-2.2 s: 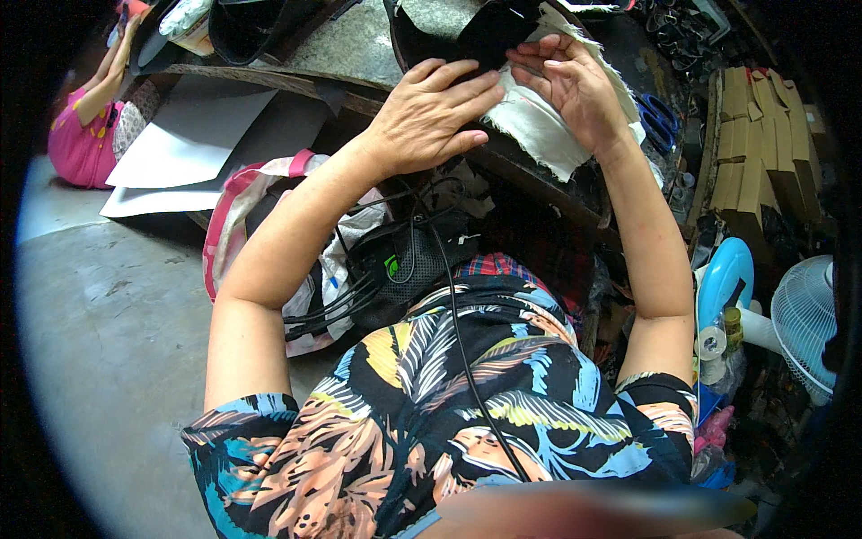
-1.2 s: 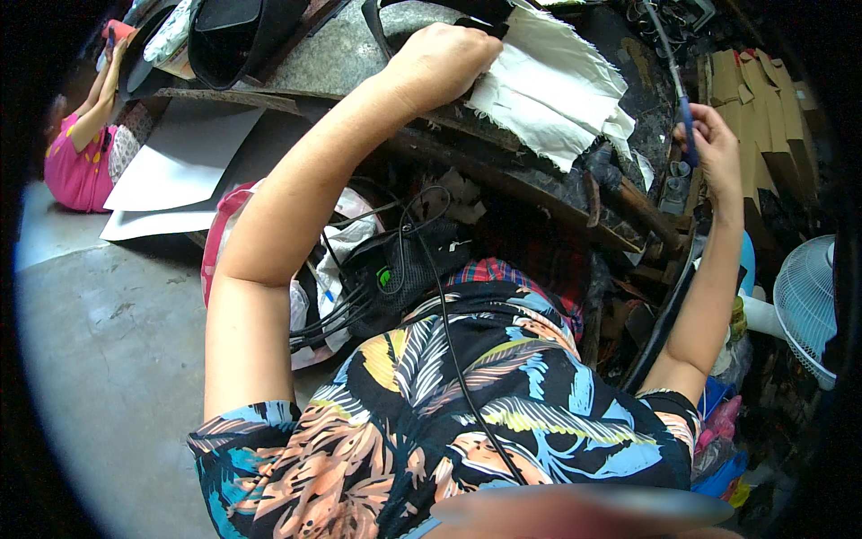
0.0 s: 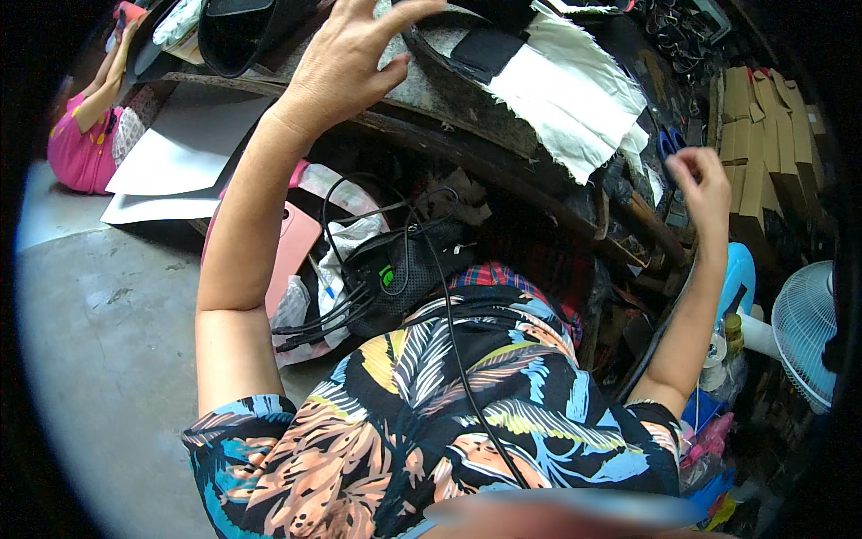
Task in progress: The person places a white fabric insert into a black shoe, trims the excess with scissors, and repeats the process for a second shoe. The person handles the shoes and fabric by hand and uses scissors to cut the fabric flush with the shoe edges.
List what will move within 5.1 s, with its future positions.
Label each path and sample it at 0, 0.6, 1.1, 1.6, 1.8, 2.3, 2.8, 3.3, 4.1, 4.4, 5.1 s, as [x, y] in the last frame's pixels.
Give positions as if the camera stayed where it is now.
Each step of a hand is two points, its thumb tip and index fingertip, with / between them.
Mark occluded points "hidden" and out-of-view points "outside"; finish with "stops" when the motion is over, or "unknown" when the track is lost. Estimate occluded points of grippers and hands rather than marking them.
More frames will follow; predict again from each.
black shoe upper with white fabric lining: [512, 65] [509, 71] [514, 58] [489, 62] [463, 76] [470, 62] [468, 63] [469, 62] [472, 58] [465, 58] [463, 71]
wooden-handled hammer: [636, 209] [599, 67] [551, 106] [588, 86] [570, 73] [559, 62] [597, 74] [650, 150] [650, 150] [650, 150] [586, 106]
left hand: [404, 60]/[435, 15] [451, 100]/[460, 97] [445, 101]/[454, 99] [411, 99]/[435, 91] [355, 72]/[394, 45] [386, 35]/[398, 37] [483, 80]/[485, 63] [481, 62]/[501, 42] [477, 81]/[496, 66] [495, 100]/[509, 82] [392, 56]/[336, 41]
right hand: [660, 170]/[672, 159] [588, 100]/[595, 61] [559, 123]/[565, 97] [606, 115]/[605, 89] [592, 97]/[592, 76] [581, 80]/[580, 54] [604, 100]/[613, 77] [508, 67]/[524, 61] [524, 52]/[542, 47] [515, 63]/[526, 53] [601, 95]/[598, 65]

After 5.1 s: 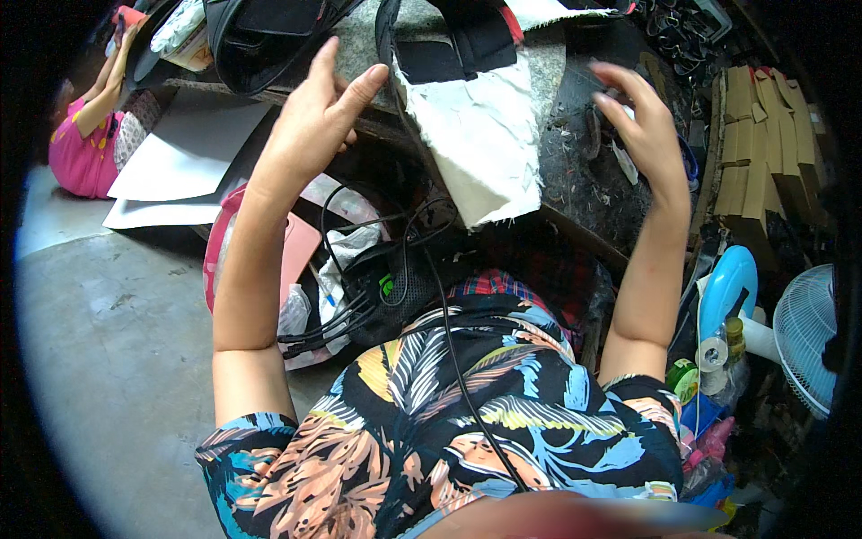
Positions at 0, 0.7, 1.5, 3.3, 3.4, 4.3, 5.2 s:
black shoe upper with white fabric lining: [461, 78] [474, 75] [489, 77] [514, 135] [515, 132] [477, 120] [451, 102]
blue-handled scissors: [687, 159] [687, 159] [687, 159] [687, 159] [687, 159] [657, 132] [587, 198]
wooden-handled hammer: [585, 113] [528, 83] [564, 99] [653, 169] stops
left hand: [388, 65]/[332, 49] [423, 30]/[410, 12] [430, 19]/outside [438, 135]/[499, 135] [438, 145]/[498, 141] [446, 82]/[470, 29] [361, 53]/outside
right hand: [601, 100]/[598, 69] [545, 107]/[544, 80] [581, 121]/[579, 90] [546, 245]/[526, 205] [551, 231]/[530, 195] [668, 151]/[677, 138] [557, 238]/[569, 215]

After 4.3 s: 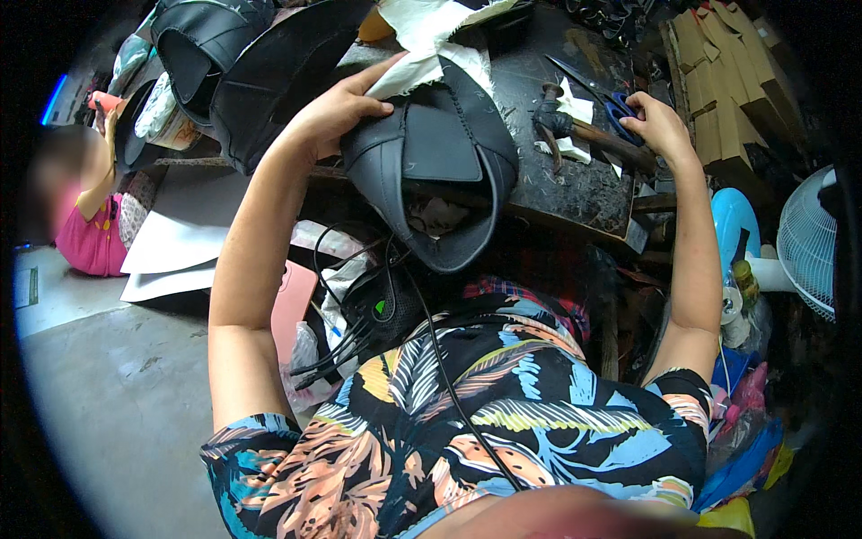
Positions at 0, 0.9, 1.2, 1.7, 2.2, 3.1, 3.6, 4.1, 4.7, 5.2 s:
black shoe upper with white fabric lining: [431, 141] [396, 132] [386, 141] [389, 153] [398, 150] [388, 157] [401, 158] [399, 156] [406, 155] [399, 164]
blue-handled scissors: [606, 102] [537, 182] [526, 206] [531, 221] [531, 207] [520, 207] [529, 195] [536, 195] [537, 178] [542, 194]
left hand: [390, 115]/[402, 62] [308, 110]/[298, 53] [296, 118]/[286, 64] [305, 132]/[290, 76] [316, 131]/[307, 67] [309, 137]/[312, 82] [326, 139]/[334, 68] [328, 136]/[340, 69] [332, 143]/[348, 69] [325, 149]/[351, 76]
right hand: [623, 117]/[630, 101] [520, 227]/[532, 204] [509, 256]/[527, 219] [508, 252]/[527, 235] [516, 249]/[527, 228] [507, 257]/[512, 235] [508, 244]/[520, 220] [522, 238]/[531, 216] [520, 232]/[535, 210] [532, 241]/[541, 231]

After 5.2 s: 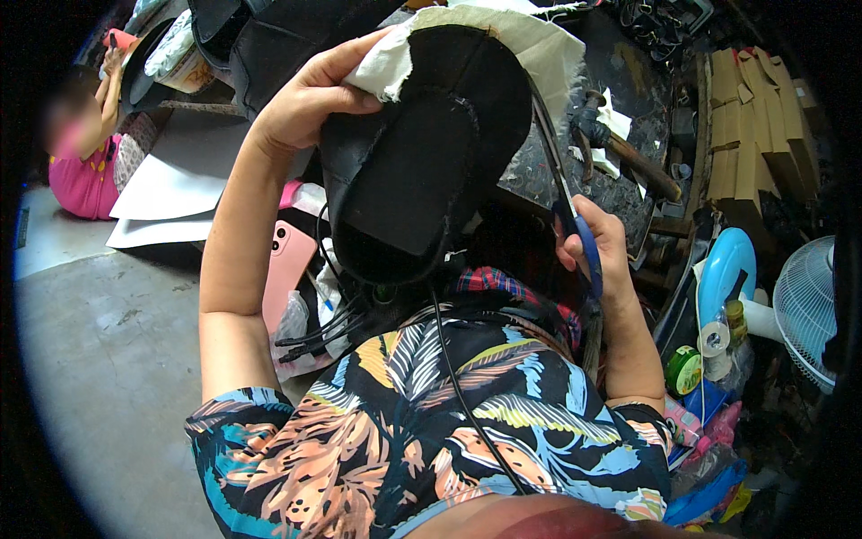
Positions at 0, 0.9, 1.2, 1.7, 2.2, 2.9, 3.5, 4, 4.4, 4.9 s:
black shoe upper with white fabric lining: [428, 141] [418, 165] [423, 167] [418, 174] [435, 173] [434, 185] [433, 187] [437, 199] [430, 205] [491, 131]
blue-handled scissors: [566, 199] [586, 212] [603, 203] [601, 217] [597, 216] [592, 219] [601, 227] [580, 222] [568, 221] [672, 115]
left hand: [353, 112]/[394, 41] [380, 134]/[443, 80] [406, 138]/[454, 78] [419, 141]/[450, 118] [454, 153]/[476, 147] [391, 164]/[405, 160] [397, 161]/[421, 156] [404, 177]/[421, 164] [407, 184]/[432, 177] [467, 57]/[487, 53]
right hand: [551, 246]/[558, 235] [572, 256]/[584, 234] [592, 243]/[614, 224] [592, 254]/[616, 232] [589, 248]/[616, 222] [588, 257]/[613, 222] [608, 265]/[622, 243] [578, 254]/[601, 223] [563, 249]/[586, 220] [681, 135]/[638, 127]

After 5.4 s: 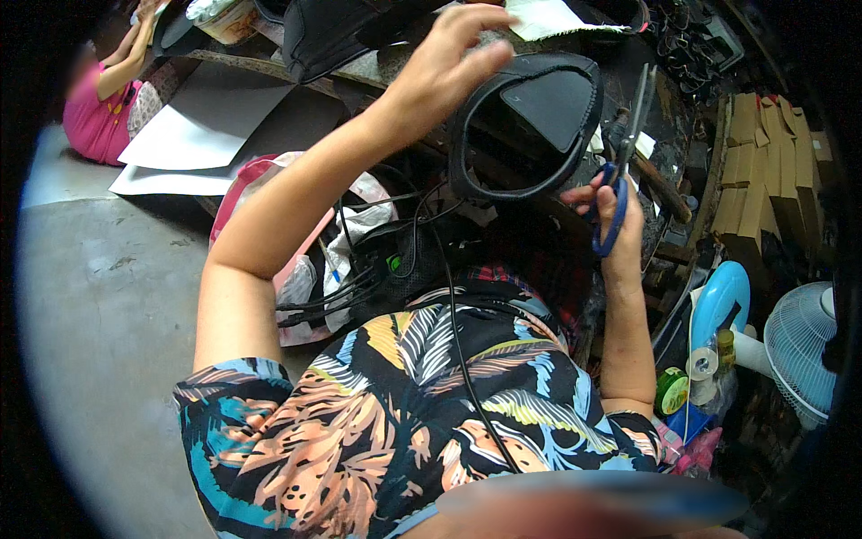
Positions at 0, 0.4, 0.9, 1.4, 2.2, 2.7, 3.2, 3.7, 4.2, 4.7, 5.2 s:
black shoe upper with white fabric lining: [528, 124] [571, 85] [510, 26] [518, 52] [592, 96] [543, 107] [512, 71] [493, 36] outside outside outside
blue-handled scissors: [622, 168] [686, 181] [647, 185] [631, 193] [671, 155] [661, 132] stops
black leather shoe upper: [343, 30] [343, 30] [343, 30] [343, 30] [343, 30] [343, 30] [374, 23] [443, 63] [297, 6] outside outside
left hand: [508, 77]/[512, 34] [503, 119]/[505, 99] outside outside [542, 225]/[555, 186] [484, 107]/[481, 87] outside [403, 15]/[438, 21] outside outside outside
right hand: [608, 182]/[594, 181] [674, 202]/[647, 177] [625, 217]/[661, 189] [615, 209]/[630, 193] [671, 157]/[684, 161] [522, 229]/[543, 148] [494, 223]/[508, 176] [490, 165]/[507, 124] [358, 60]/[357, 39] [352, 6]/outside [412, 67]/[389, 33]

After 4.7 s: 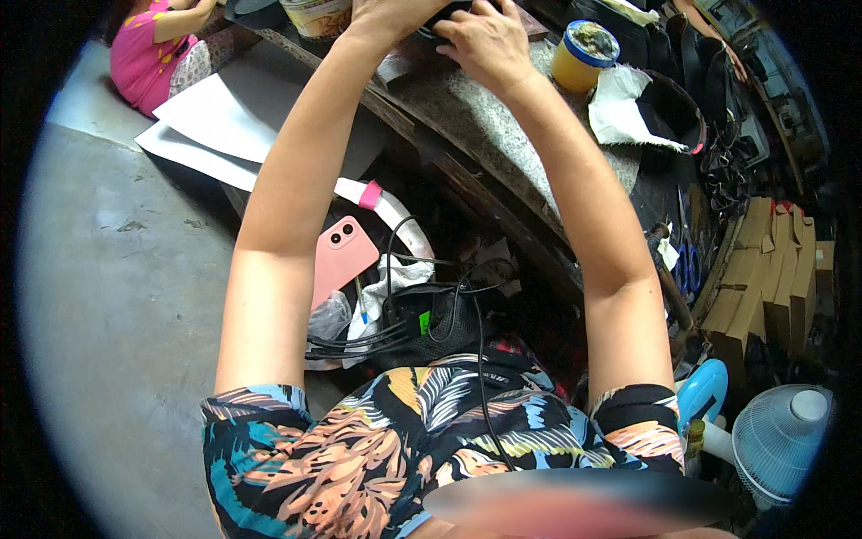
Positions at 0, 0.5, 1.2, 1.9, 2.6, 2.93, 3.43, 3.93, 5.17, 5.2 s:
black shoe upper with white fabric lining: [438, 11] [465, 6] outside outside outside outside outside outside [426, 155] [427, 156]
black shoe upper with white fabric and red trim: [644, 110] [644, 110] [669, 118] [558, 182] [556, 200] [581, 180] [647, 181] [659, 186] stops
black leather shoe upper: [445, 26] [469, 18] [461, 7] [461, 7] [461, 7] [461, 7] [461, 7] outside [457, 166] [458, 167]
black leather shoe upper: outside outside outside outside outside outside outside [481, 10] [520, 187] [523, 189]
left hand: outside outside [568, 69]/[597, 30] [537, 170]/[568, 137] [558, 250]/[586, 205] [575, 254]/[596, 233] [464, 62]/[479, 20] [455, 29]/[465, 16] [356, 121]/[406, 127] [357, 120]/[409, 127]
right hand: [445, 49]/[444, 34] [489, 135]/[481, 95] [686, 152]/[684, 135] [610, 200]/[583, 192] [601, 176]/[615, 150] [628, 173]/[635, 148] [666, 155]/[685, 117] [567, 92]/[558, 59] [531, 220]/[539, 193] [527, 222]/[535, 193]

